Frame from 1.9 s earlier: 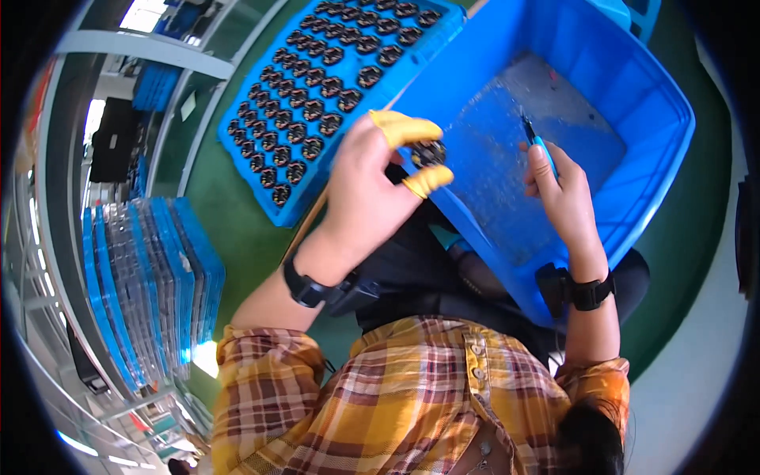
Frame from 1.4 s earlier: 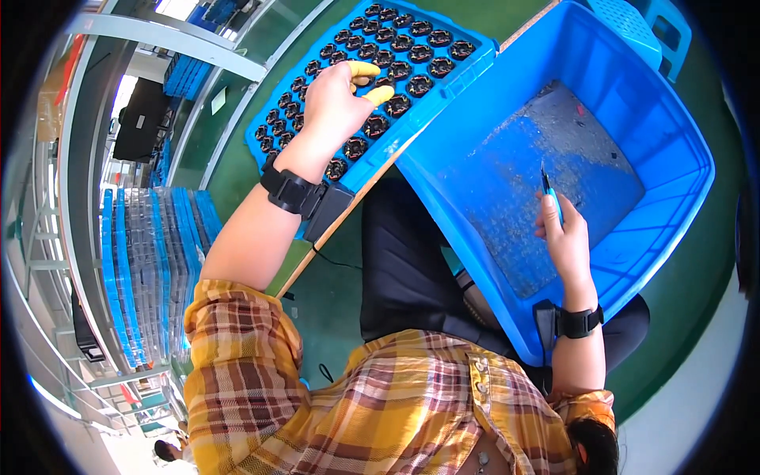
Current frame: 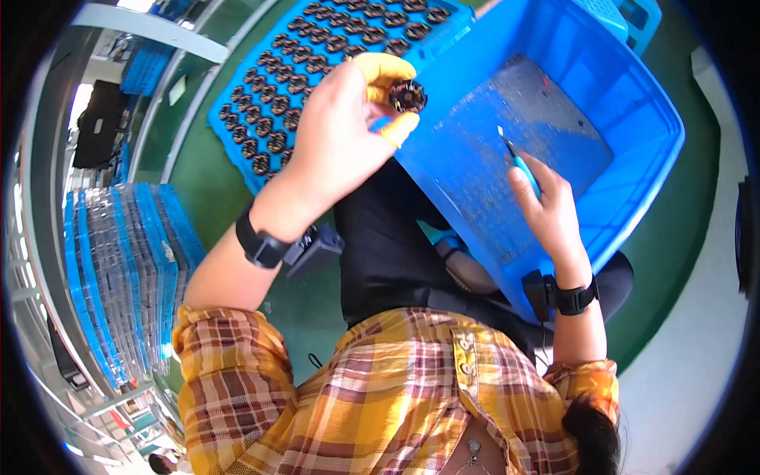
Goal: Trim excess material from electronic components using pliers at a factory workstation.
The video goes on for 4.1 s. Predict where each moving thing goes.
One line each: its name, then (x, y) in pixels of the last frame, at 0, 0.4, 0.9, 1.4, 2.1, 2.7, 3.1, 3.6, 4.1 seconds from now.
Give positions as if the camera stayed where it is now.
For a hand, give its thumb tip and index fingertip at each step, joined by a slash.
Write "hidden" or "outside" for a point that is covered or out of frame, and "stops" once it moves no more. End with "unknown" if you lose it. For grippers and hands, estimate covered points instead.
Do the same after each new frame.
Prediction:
blue-handled cutting pliers: (519, 164) (511, 220) (505, 231) (509, 217) (506, 222) (504, 227) (502, 230) (505, 224) (505, 232)
round black electronic component: (406, 96) (462, 186) (454, 206) (467, 187) (468, 189) (466, 192) (461, 197) (466, 187) (462, 187)
left hand: (416, 119)/(407, 75) (467, 202)/(470, 168) (457, 215)/(473, 194) (469, 203)/(478, 174) (473, 204)/(476, 176) (471, 204)/(478, 180) (466, 203)/(481, 188) (465, 200)/(475, 170) (474, 207)/(473, 164)
right hand: (507, 174)/(515, 160) (493, 241)/(519, 211) (487, 249)/(518, 231) (494, 231)/(517, 221) (490, 236)/(513, 227) (487, 241)/(512, 231) (487, 245)/(509, 237) (489, 235)/(510, 227) (489, 247)/(510, 229)

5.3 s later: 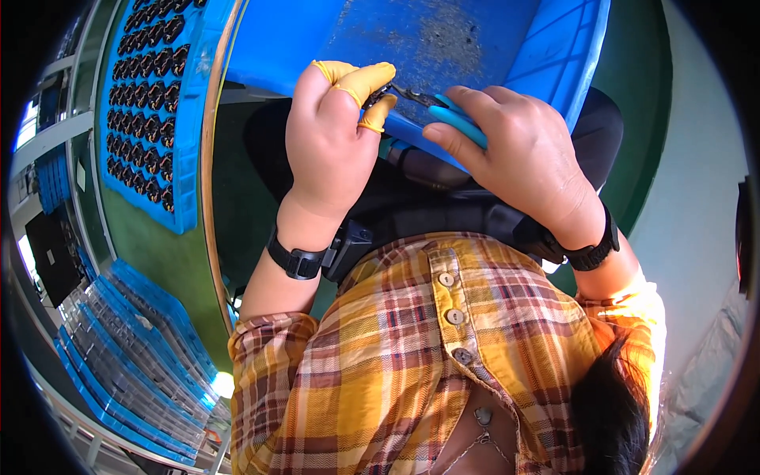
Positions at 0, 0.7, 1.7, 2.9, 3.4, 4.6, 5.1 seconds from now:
blue-handled cutting pliers: (444, 110) (435, 115) (432, 113) (427, 50) outside outside (458, 43)
round black electronic component: (376, 95) (372, 101) (365, 93) (341, 81) (169, 32) outside hidden
round black electronic component: hidden hidden hidden hidden hidden (237, 10) (385, 40)
left hand: (388, 99)/(388, 72) (391, 106)/(377, 82) (397, 105)/(358, 67) (376, 95)/(334, 58) (185, 29)/(156, 21) (255, 22)/outside (408, 51)/(381, 9)
right hand: (428, 135)/(463, 111) (423, 140)/(467, 125) (423, 139)/(448, 111) (410, 63)/(417, 67) outside outside (450, 69)/(462, 28)

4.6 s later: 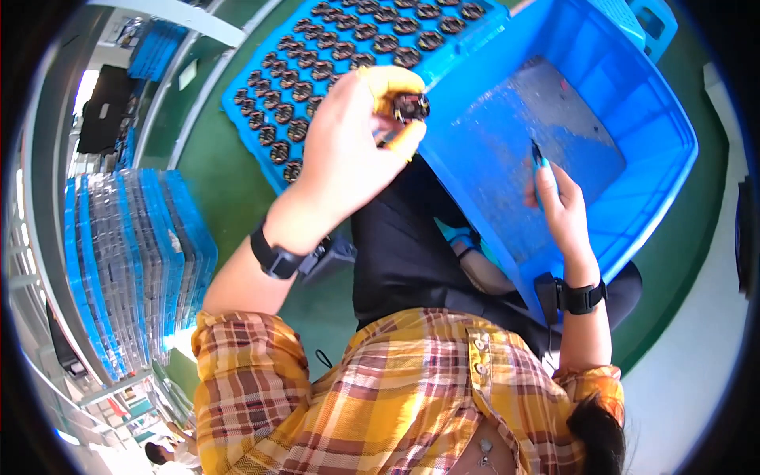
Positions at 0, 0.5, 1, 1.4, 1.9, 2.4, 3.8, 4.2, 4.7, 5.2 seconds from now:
blue-handled cutting pliers: (541, 166) (521, 232) (527, 235) (523, 237) (519, 232) (523, 232) (525, 240) (518, 246) stops
round black electronic component: (410, 107) (479, 201) (481, 203) (474, 209) (481, 204) stops
left hand: (413, 125)/(409, 88) (487, 217)/(491, 178) (479, 218)/(492, 184) (474, 217)/(491, 191) (481, 221)/(492, 193) (492, 214)/(493, 178) (492, 216)/(491, 174) (496, 223)/(489, 181) (498, 225)/(490, 187) (494, 215)/(488, 185)
right hand: (535, 172)/(527, 166) (505, 248)/(531, 221) (509, 254)/(538, 229) (507, 256)/(537, 234) (504, 243)/(536, 239) (509, 242)/(530, 242) (506, 251)/(523, 234) (502, 258)/(522, 243) stops

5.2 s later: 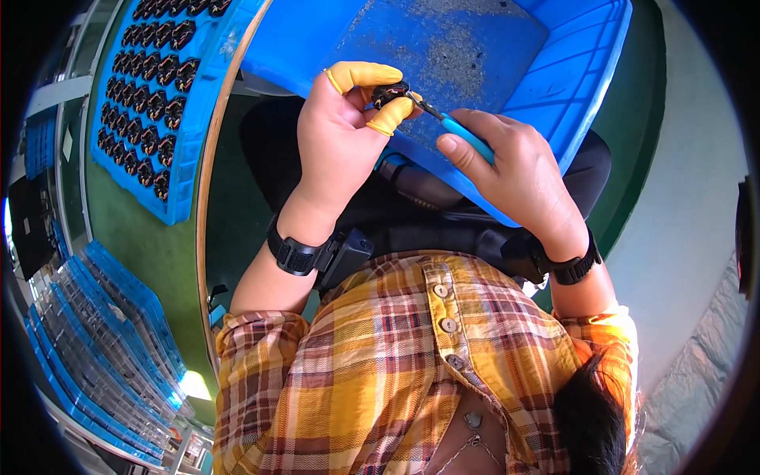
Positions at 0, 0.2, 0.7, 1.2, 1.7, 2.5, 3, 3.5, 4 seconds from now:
blue-handled cutting pliers: (452, 126) (452, 125) (450, 126) (449, 126) (445, 125) (439, 128) (437, 126) (435, 100) (411, 60)
round black electronic component: (389, 94) (388, 93) (385, 94) (385, 99) (384, 98) (383, 107) (389, 107) (375, 78) (199, 49)
left hand: (409, 106)/(389, 75) (408, 104)/(386, 72) (407, 104)/(386, 73) (407, 108)/(388, 78) (403, 103)/(388, 79) (396, 108)/(393, 88) (396, 107)/(396, 89) (383, 86)/(361, 53) (218, 58)/(193, 32)

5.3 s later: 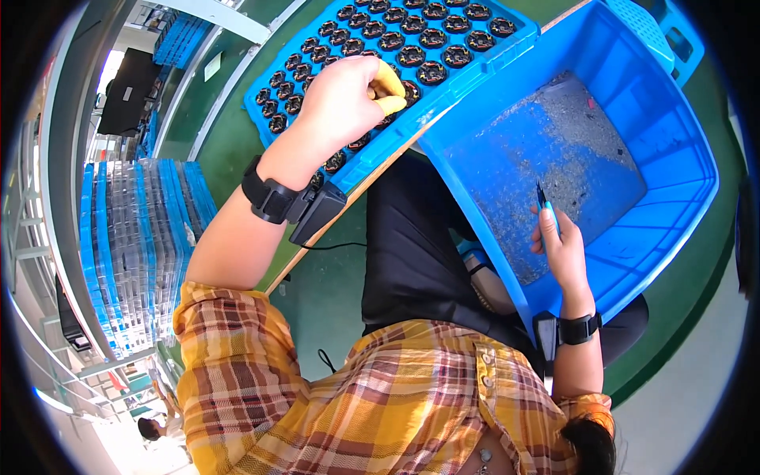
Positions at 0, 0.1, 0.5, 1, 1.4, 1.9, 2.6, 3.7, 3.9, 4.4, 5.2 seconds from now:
blue-handled cutting pliers: (546, 209) (547, 209) (546, 208) (549, 202) (562, 186) (576, 172) (531, 233) (543, 268) (559, 256) (570, 268) (574, 272)
round black electronic component: hidden hidden (388, 78) (383, 70) (462, 130) (539, 211) hidden hidden (528, 237) (540, 238) (545, 248)
left hand: (397, 104)/(392, 93) (395, 94)/(391, 82) (402, 97)/(407, 75) (392, 84)/(395, 59) (442, 95)/(442, 76) (543, 226)/(547, 210) (517, 240)/(515, 234) (512, 253)/(508, 243) (521, 244)/(523, 231) (544, 253)/(543, 219) (537, 257)/(555, 236)
right hand: (540, 209)/(532, 213) (540, 209)/(532, 212) (540, 210)/(534, 211) (542, 203)/(535, 206) (562, 183)/(549, 190) (578, 171)/(561, 177) (525, 228)/(524, 217) (537, 270)/(549, 274) (546, 262)/(550, 257) (556, 281)/(572, 259) (562, 284)/(583, 271)

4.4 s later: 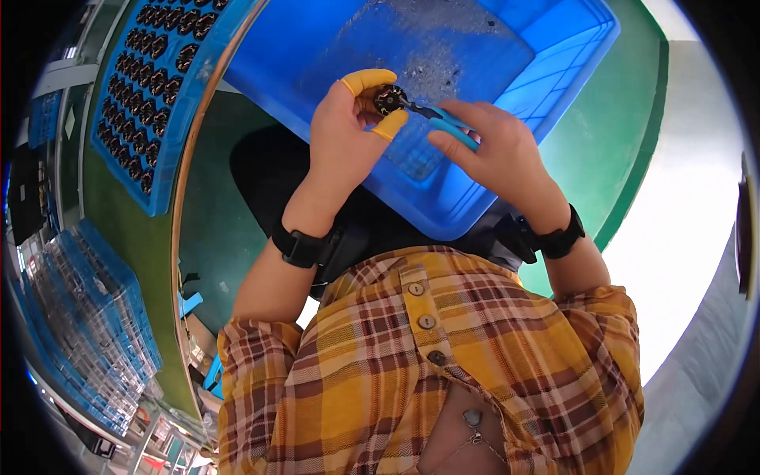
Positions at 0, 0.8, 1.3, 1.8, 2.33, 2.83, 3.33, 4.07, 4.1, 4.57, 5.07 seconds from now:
blue-handled cutting pliers: (444, 120) (452, 123) (452, 119) (446, 125) (438, 131) (448, 127) (440, 145) (426, 148) (425, 148) (408, 136) (410, 130)
round black electronic component: (389, 100) (395, 109) (391, 101) (394, 107) (386, 113) (377, 107) (373, 117) (368, 129) (367, 129) (358, 122) (363, 117)
left hand: (405, 114)/(389, 79) (398, 121)/(406, 89) (405, 117)/(393, 82) (401, 121)/(405, 89) (388, 123)/(400, 97) (390, 121)/(381, 82) (400, 136)/(375, 89) (389, 138)/(381, 114) (388, 138)/(379, 114) (374, 132)/(367, 106) (375, 129)/(373, 100)
right hand: (429, 139)/(445, 110) (440, 141)/(464, 118) (437, 139)/(452, 115) (434, 148)/(456, 121) (424, 152)/(446, 127) (433, 151)/(448, 123) (425, 169)/(438, 141) (414, 168)/(436, 152) (412, 168)/(435, 153) (395, 152)/(422, 147) (395, 143)/(422, 142)

